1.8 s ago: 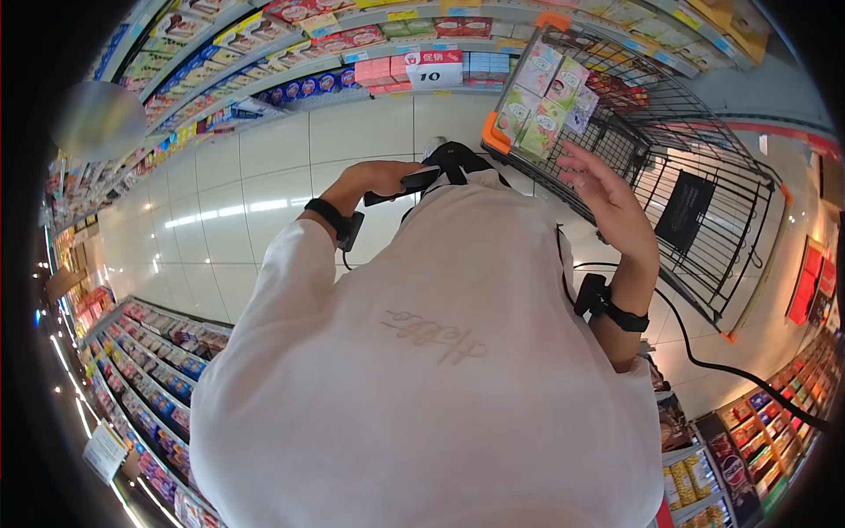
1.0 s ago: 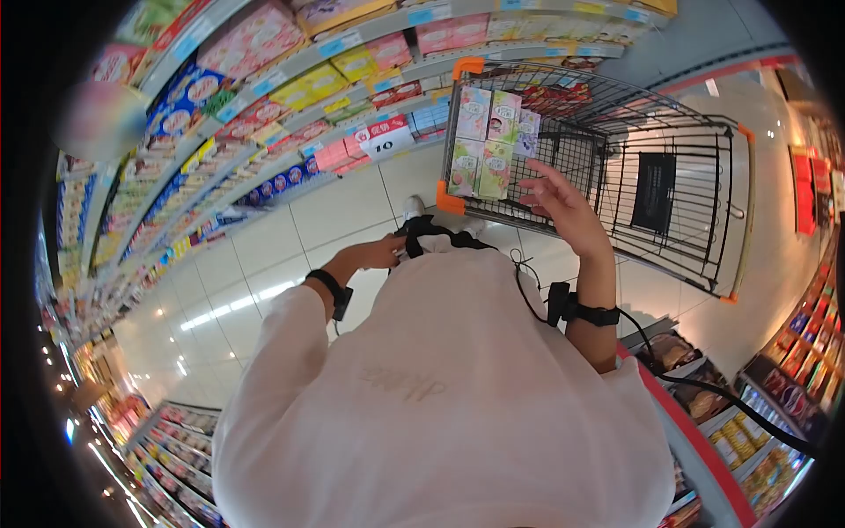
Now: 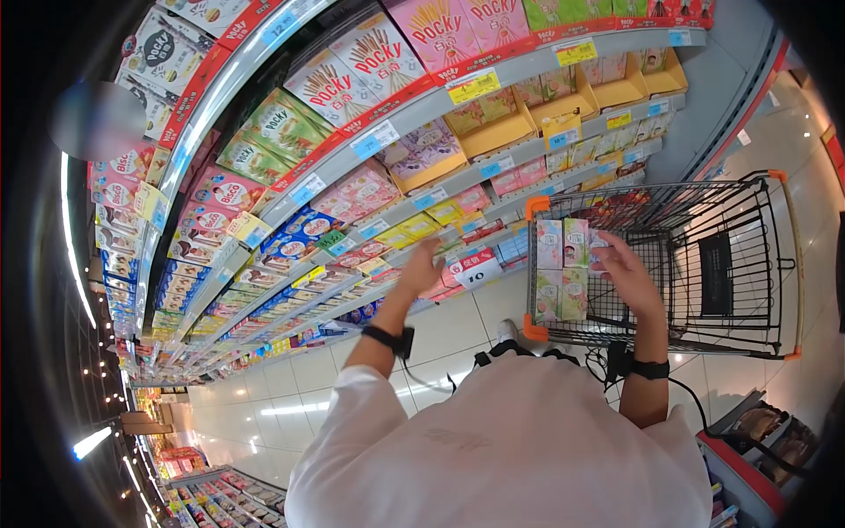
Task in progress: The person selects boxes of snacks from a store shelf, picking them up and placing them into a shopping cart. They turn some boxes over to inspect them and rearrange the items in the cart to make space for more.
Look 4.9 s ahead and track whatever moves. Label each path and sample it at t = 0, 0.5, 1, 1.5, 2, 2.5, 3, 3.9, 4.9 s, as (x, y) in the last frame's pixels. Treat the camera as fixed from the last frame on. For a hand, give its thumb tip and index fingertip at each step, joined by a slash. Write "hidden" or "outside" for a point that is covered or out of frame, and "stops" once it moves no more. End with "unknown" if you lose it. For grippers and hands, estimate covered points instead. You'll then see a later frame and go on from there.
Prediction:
purple snack box: (408, 149) (408, 149) (402, 160) (464, 214) (621, 253) (591, 258) (582, 249) (597, 252) (597, 252)
purple snack box: hidden hidden hidden hidden hidden hidden hidden (422, 143) (458, 200)
left hand: (442, 260)/(439, 240) (388, 160)/(388, 136) (390, 170)/(390, 154) (441, 215)/(446, 198) (606, 232)/(606, 224) (596, 268)/(592, 269) (598, 275)/(596, 274) (421, 154)/(420, 139) (435, 210)/(436, 202)
right hand: (604, 254)/(600, 236) (628, 284)/(629, 265) (611, 299)/(614, 281) (594, 270)/(598, 244) (633, 260)/(635, 253) (606, 262)/(613, 259) (591, 253)/(602, 249) (612, 217)/(610, 210) (550, 261)/(551, 239)

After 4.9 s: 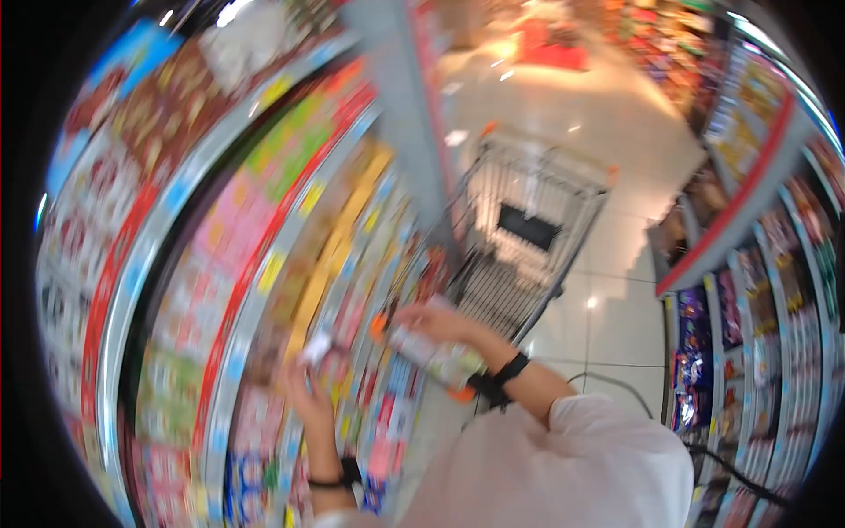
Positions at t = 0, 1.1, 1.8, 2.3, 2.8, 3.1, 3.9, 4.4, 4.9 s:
purple snack box: (317, 348) (466, 280) (444, 314) (443, 319) (439, 307) stops
purple snack box: hidden hidden hidden hidden hidden hidden (275, 337) (275, 333) (324, 328)
left hand: (310, 368)/(305, 361) (427, 340)/(427, 328) (463, 325)/(461, 326) (455, 327)/(453, 327) (376, 310)/(374, 300) (290, 314)/(283, 307) (270, 338)/(266, 339) (276, 338)/(266, 322) (324, 335)/(321, 314)
right hand: (407, 331)/(394, 320) (485, 286)/(484, 282) (459, 312)/(461, 315) (457, 314)/(456, 313) (435, 297)/(435, 297) (405, 285)/(403, 286) (440, 304)/(437, 300) (448, 305)/(443, 302) (449, 288)/(444, 288)

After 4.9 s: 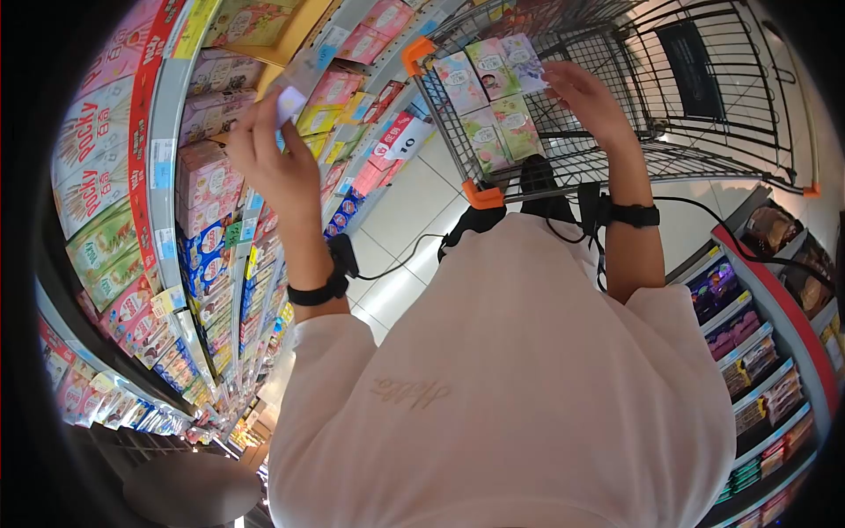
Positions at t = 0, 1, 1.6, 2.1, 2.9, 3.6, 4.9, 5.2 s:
purple snack box: (293, 94) (525, 65) (521, 61) (520, 58) (518, 53) (518, 53) hidden hidden
purple snack box: hidden hidden hidden (225, 105) (319, 129) (535, 66) (525, 59) (525, 59)
pink snack box: hidden hidden hidden hidden hidden hidden (186, 249) (198, 233)
left hand: (284, 116)/(279, 85) (508, 109)/(508, 103) (359, 97)/(358, 78) (211, 124)/(200, 121) (309, 151)/(302, 126) (458, 113)/(456, 100) (212, 232)/(192, 227) (207, 218)/(185, 213)
right hand: (552, 79)/(544, 68) (535, 78)/(540, 74) (532, 61)/(541, 58) (466, 49)/(460, 36) (538, 138)/(543, 103) (538, 75)/(549, 62) (490, 61)/(493, 51) (487, 113)/(485, 88)

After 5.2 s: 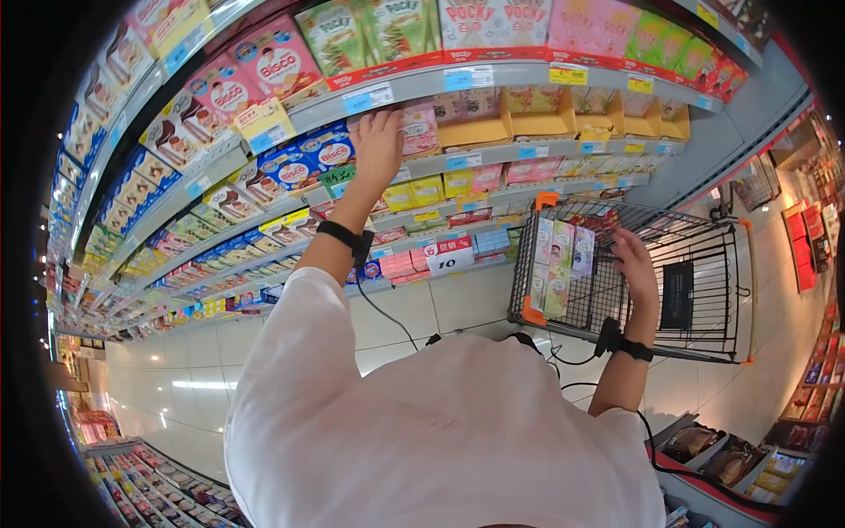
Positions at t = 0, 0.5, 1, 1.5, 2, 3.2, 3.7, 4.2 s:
pink snack box: (383, 132) (391, 129) (398, 130) (401, 127) (406, 129) (595, 303) (556, 306) (554, 304)
left hand: (396, 135)/(397, 112) (398, 126)/(399, 117) (402, 133)/(401, 117) (403, 141)/(403, 122) (406, 133)/(407, 123) (594, 273)/(591, 271) (570, 284)/(569, 286) (565, 289)/(563, 290)
right hand: (622, 238)/(617, 231) (621, 270)/(616, 255) (634, 284)/(631, 264) (614, 299)/(612, 273) (622, 304)/(620, 278) (600, 311)/(598, 311) (562, 310)/(561, 312) (562, 301)/(562, 306)

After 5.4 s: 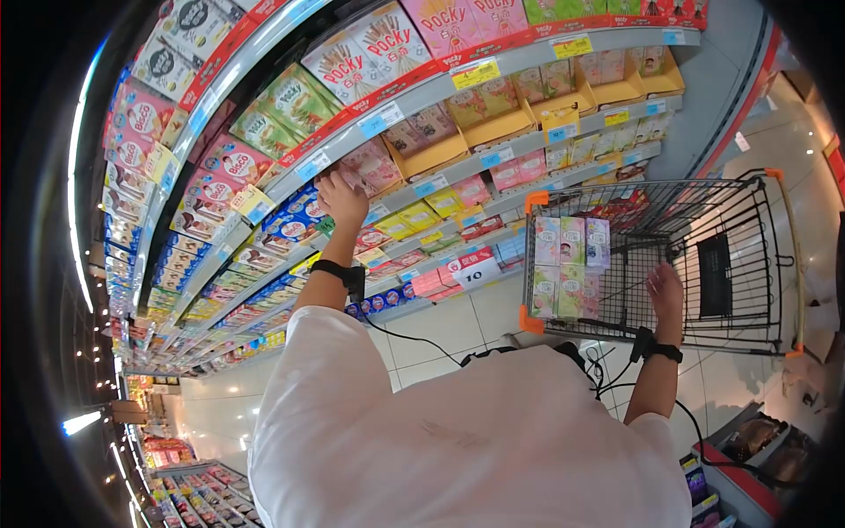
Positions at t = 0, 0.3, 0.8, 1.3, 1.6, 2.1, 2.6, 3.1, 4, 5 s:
pink snack box: (346, 177) (348, 180) (345, 186) (352, 197) (477, 271) (605, 291) (586, 313) (572, 319) (582, 292) hidden
pink snack box: hidden hidden hidden hidden hidden hidden hidden hidden (343, 177) (485, 241)
left hand: (357, 187)/(336, 170) (343, 196)/(335, 173) (327, 194)/(328, 179) (335, 215)/(340, 199) (459, 268)/(471, 248) (580, 271)/(586, 261) (565, 273)/(566, 272) (554, 279)/(554, 277) (361, 172)/(353, 155) (489, 243)/(492, 226)
right hand: (666, 267)/(662, 262) (651, 280)/(650, 274) (618, 292)/(618, 285) (611, 294)/(611, 285) (580, 295)/(581, 280) (616, 304)/(618, 294) (602, 321)/(604, 321) (584, 303)/(586, 302) (635, 244)/(639, 235) (540, 273)/(540, 252)

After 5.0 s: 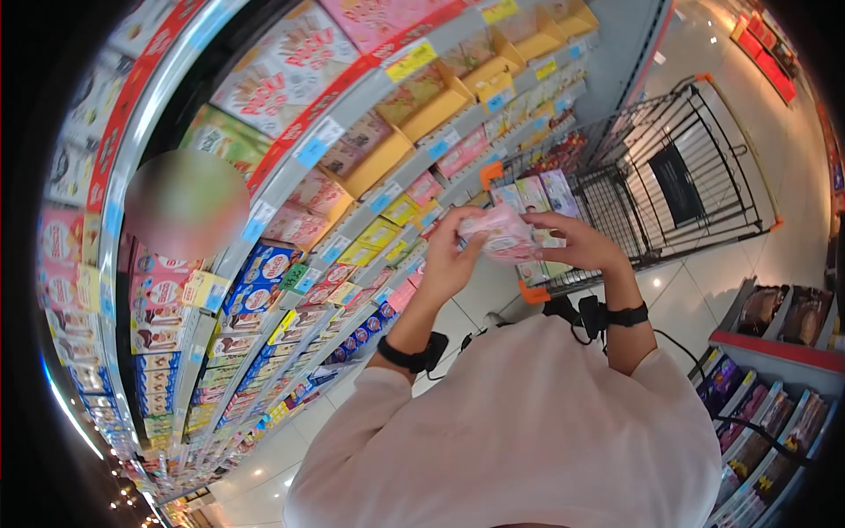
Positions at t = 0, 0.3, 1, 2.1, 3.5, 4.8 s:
pink snack box: (499, 234) (596, 218) (590, 234) (572, 240) hidden hidden
pink snack box: (296, 226) (296, 226) (296, 226) (296, 226) (538, 261) (562, 259)
left hand: (485, 233)/(481, 215) (558, 214)/(559, 201) (565, 239)/(562, 241) (336, 214)/(316, 197) (522, 251)/(518, 235) (546, 236)/(546, 240)
right hand: (543, 245)/(535, 223) (594, 236)/(590, 225) (590, 252)/(593, 256) (594, 195)/(592, 189) (568, 277)/(561, 262) (573, 259)/(582, 261)

